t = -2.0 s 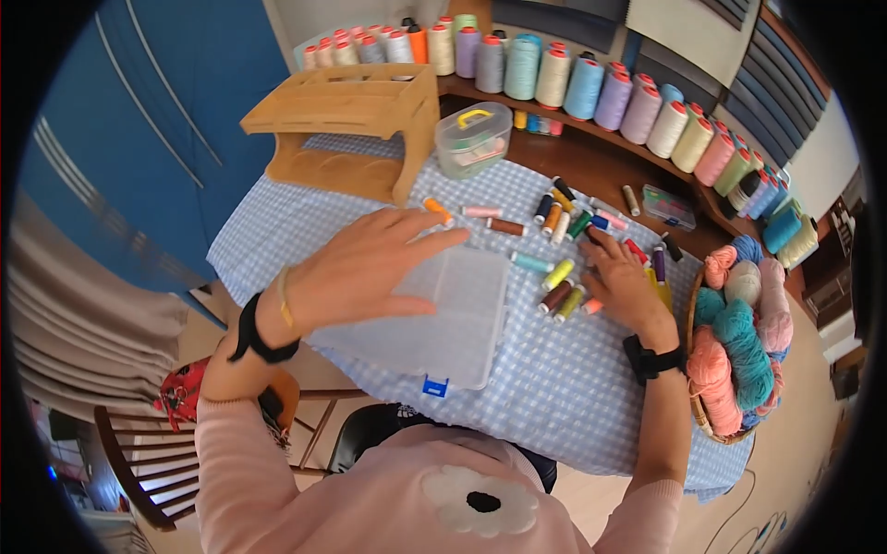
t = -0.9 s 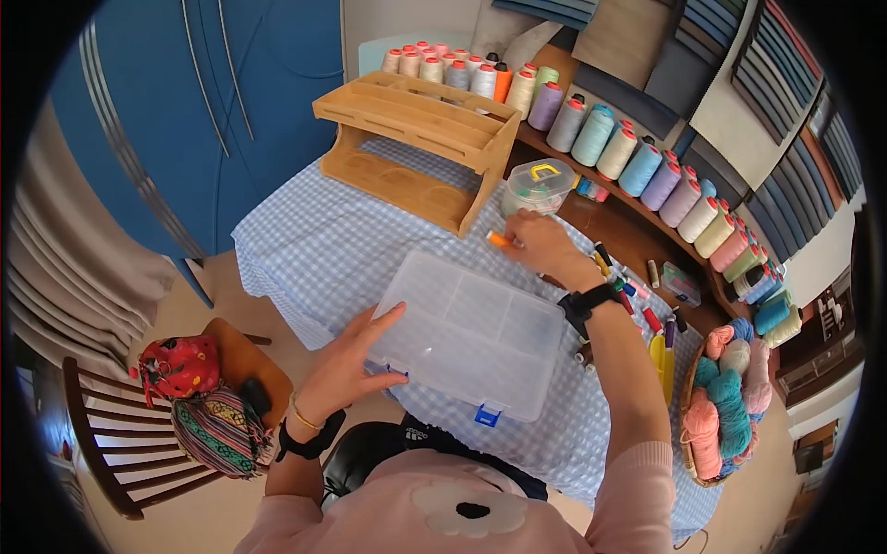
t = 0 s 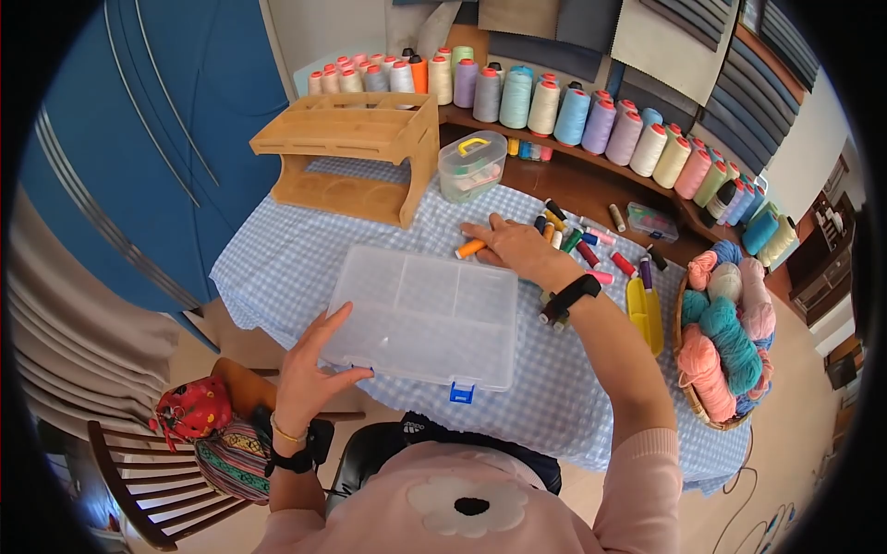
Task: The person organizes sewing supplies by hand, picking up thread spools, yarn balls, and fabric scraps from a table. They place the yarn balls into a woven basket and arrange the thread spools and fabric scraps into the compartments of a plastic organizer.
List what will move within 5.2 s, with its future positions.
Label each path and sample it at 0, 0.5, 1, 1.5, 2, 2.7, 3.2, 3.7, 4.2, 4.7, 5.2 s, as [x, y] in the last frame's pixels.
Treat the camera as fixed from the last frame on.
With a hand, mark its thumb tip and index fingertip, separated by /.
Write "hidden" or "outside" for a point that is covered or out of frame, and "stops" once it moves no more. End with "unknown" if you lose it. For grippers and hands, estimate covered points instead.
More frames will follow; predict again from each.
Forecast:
clear plastic organizer box with blue latches: [423, 317] [427, 314] [436, 302] [432, 296] [442, 291] [440, 288] [455, 267] stops
orange thread spool: [470, 249] [516, 243] [577, 282] stops
left hand: [368, 378]/[345, 307] [373, 368]/[352, 306] [381, 346]/[361, 295] [382, 344]/[358, 297] [394, 344]/[369, 299] [385, 328]/[365, 288] [404, 306]/[387, 266] [404, 308]/[381, 260] [399, 306]/[382, 263] [390, 290]/[382, 261] [389, 281]/[383, 261]
right hand: [481, 254]/[467, 226] [529, 249]/[516, 229] [589, 285]/[587, 261] [521, 312]/[523, 280] [539, 282]/[529, 255] [591, 285]/[595, 260] [545, 327]/[542, 266] [540, 325]/[542, 265] [539, 324]/[545, 266] [597, 301]/[605, 261] [627, 344]/[637, 332]

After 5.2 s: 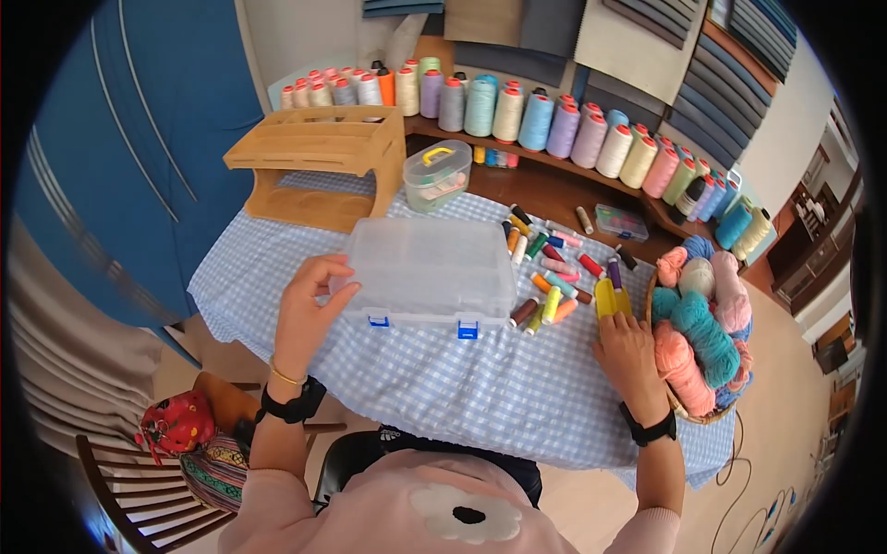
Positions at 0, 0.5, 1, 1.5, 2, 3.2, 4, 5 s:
yellow plastic insert tray: [611, 302] [608, 301] [608, 302] [594, 256] [456, 164] [442, 168] [443, 174] [434, 161]
left hand: [353, 289]/[347, 270] [422, 217]/[413, 178] [441, 190]/[429, 156] [444, 162]/[425, 153] [438, 151]/[430, 152] stops
right hand: [598, 344]/[606, 331] [598, 339]/[605, 324] [599, 341]/[607, 327] [623, 290]/[623, 273] [494, 163]/[491, 155] [481, 167]/[480, 161] [482, 172]/[478, 168] [440, 195]/[423, 187]

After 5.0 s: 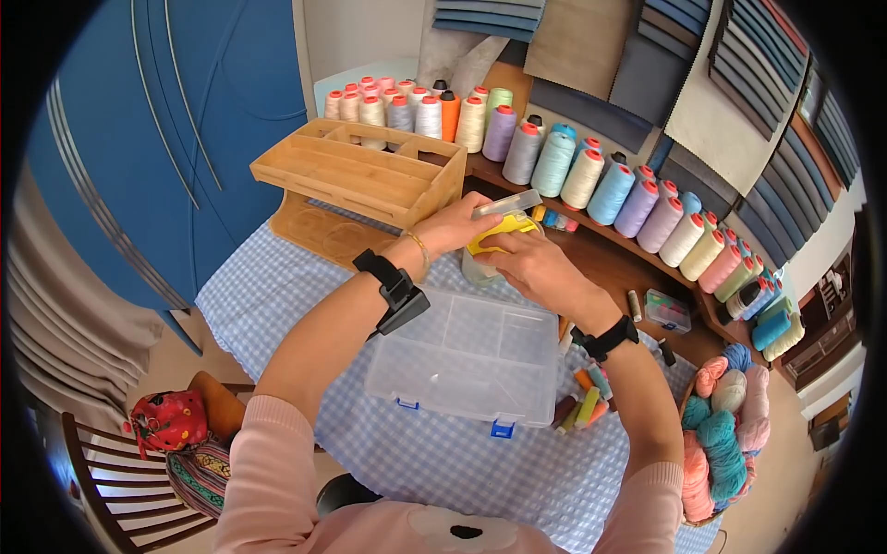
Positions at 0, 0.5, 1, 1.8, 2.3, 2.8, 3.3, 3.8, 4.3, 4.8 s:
small clear container with yellow-handled lid: [493, 247] [492, 248] [497, 250] [498, 248] [496, 250] [495, 248] [496, 248] [508, 245] [510, 248] [515, 237]
yellow plastic insert tray: [502, 231] [503, 229] [500, 244] [501, 239] [498, 235] [496, 241] [497, 242] [511, 237] [523, 235] [528, 230]
left hand: [503, 216]/[492, 210] [503, 223]/[490, 210] [484, 239]/[492, 208] [472, 230]/[474, 209] [477, 225]/[472, 211] [472, 232]/[471, 211] [468, 239]/[471, 209] [501, 259]/[501, 213] [526, 263]/[523, 200] [529, 262]/[526, 213]
right hand: [499, 271]/[482, 259] [500, 276]/[482, 251] [529, 260]/[512, 227] [527, 246]/[533, 245] [525, 235]/[529, 231] [523, 238]/[528, 235] [522, 241]/[524, 233] [595, 254]/[598, 251] [579, 306]/[581, 297] [573, 335]/[576, 323]

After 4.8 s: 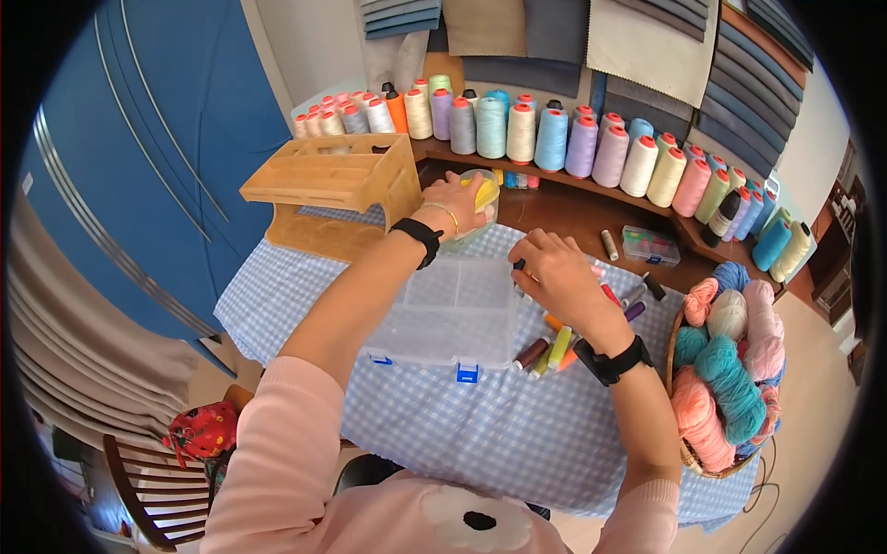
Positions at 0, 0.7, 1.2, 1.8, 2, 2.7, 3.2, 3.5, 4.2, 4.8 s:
clear plastic organizer box with blue latches: [441, 313] [441, 313] [441, 313] [435, 307] [431, 307] [416, 327] [420, 321] [423, 316] stops
yellow plastic insert tray: [482, 193] [481, 194] [462, 200] stops
orange thread spool: [553, 321] [553, 321] [553, 321] [553, 321] [553, 321] [553, 321] [553, 321] [553, 321] [547, 325] [474, 360]
light teal thread spool: [568, 320] [568, 320] [568, 320] [568, 320] [568, 320] [568, 320] [568, 320] [568, 320] [561, 320] [491, 353]
left hand: [485, 220]/[476, 178] [482, 221]/[476, 172] [380, 365]/[378, 296] [367, 354]/[349, 318] [367, 355]/[350, 322] [349, 349]/[331, 319] [332, 275]/[333, 249] [331, 220]/[351, 229] [355, 246]/[341, 224] [442, 393]/[460, 355]
right hand: [519, 273]/[520, 261] [580, 332]/[585, 313] [552, 387]/[546, 339] [492, 399]/[497, 345] [496, 398]/[498, 345] [497, 387]/[486, 353] [514, 273]/[517, 253] [525, 244]/[524, 237] [555, 333]/[558, 306] [503, 356]/[473, 347]

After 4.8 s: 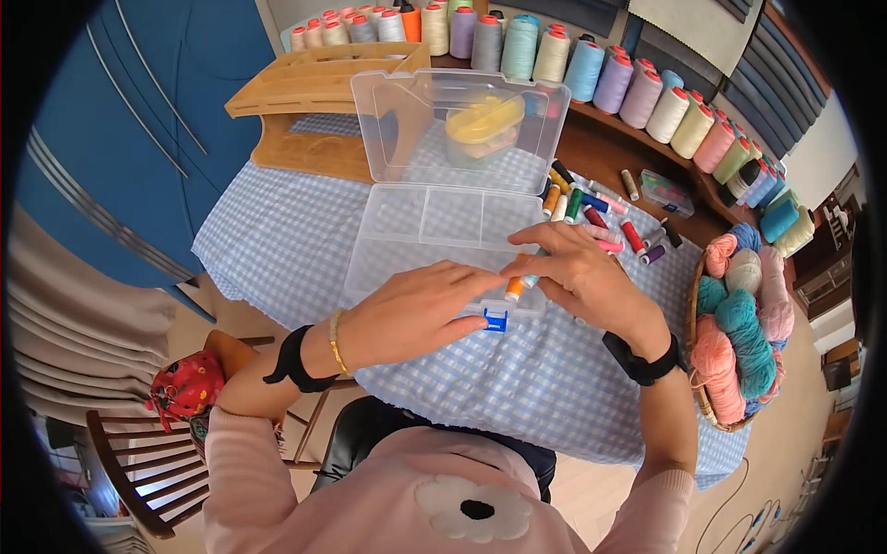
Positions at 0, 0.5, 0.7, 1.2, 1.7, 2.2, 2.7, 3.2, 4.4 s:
orange thread spool: [516, 288] [535, 277] stops
light teal thread spool: [529, 281] [559, 271] [555, 270] [507, 276] [518, 277] stops
olive green thread spool: [581, 304] [581, 304] [581, 304] [581, 304] [581, 304] [591, 307] [488, 274] [490, 272] [503, 276]
bright yellow-green thread spool: [592, 292] [592, 292] [592, 292] [592, 292] [592, 292] [601, 304] [561, 295] [510, 284] [539, 274]
salmon thread spool: [606, 289] [606, 289] [606, 289] [606, 289] [606, 289] hidden hidden hidden [486, 271]
left hand: [480, 326]/[501, 281] [507, 322]/[529, 284] [504, 326]/[530, 290] [469, 330]/[494, 293] [487, 332]/[516, 292] [481, 333]/[508, 292] [454, 316]/[472, 274] [463, 321]/[485, 285] [458, 321]/[481, 292]
right hand: [543, 285]/[515, 273] [572, 281]/[547, 259] [564, 283]/[541, 261] [542, 295]/[515, 276] [619, 305]/[613, 274] [606, 324]/[597, 296] [520, 275]/[494, 256] [531, 283]/[506, 266] [553, 280]/[529, 255]

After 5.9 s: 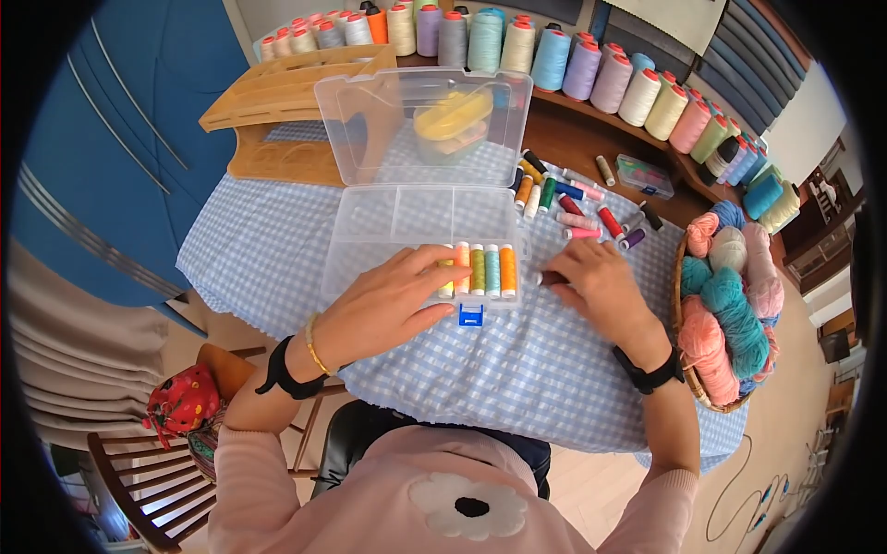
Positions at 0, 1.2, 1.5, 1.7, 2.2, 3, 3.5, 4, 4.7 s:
dark brown thread spool: [552, 278] [415, 275] [421, 280] [422, 273] [426, 270] [424, 272] hidden hidden [424, 269]
reddish brown thread spool: hidden [401, 280] [401, 278] [401, 272] [411, 266] [407, 263] hidden hidden [407, 268]
bright pink thread spool: [582, 233] [582, 233] [582, 233] [582, 233] [573, 235] [579, 240] [425, 270] [384, 273] [392, 265]
pale pink thread spool: [577, 220] [577, 220] [577, 220] [577, 220] [575, 223] [573, 228] [401, 263] [362, 276] [380, 262]
left hand: [444, 313]/[468, 272] [372, 310]/[378, 283] [380, 311]/[388, 279] [391, 312]/[403, 274] [410, 319]/[425, 274] [419, 312]/[424, 271] [358, 296]/[353, 246] [351, 311]/[352, 270] [371, 312]/[378, 276]
right hand: [555, 290]/[551, 275] [423, 273]/[401, 264] [435, 271]/[409, 266] [459, 278]/[432, 268] [579, 230]/[566, 212] [579, 244]/[579, 222] [435, 270]/[403, 250] [400, 280]/[369, 265] [574, 211]/[553, 186]

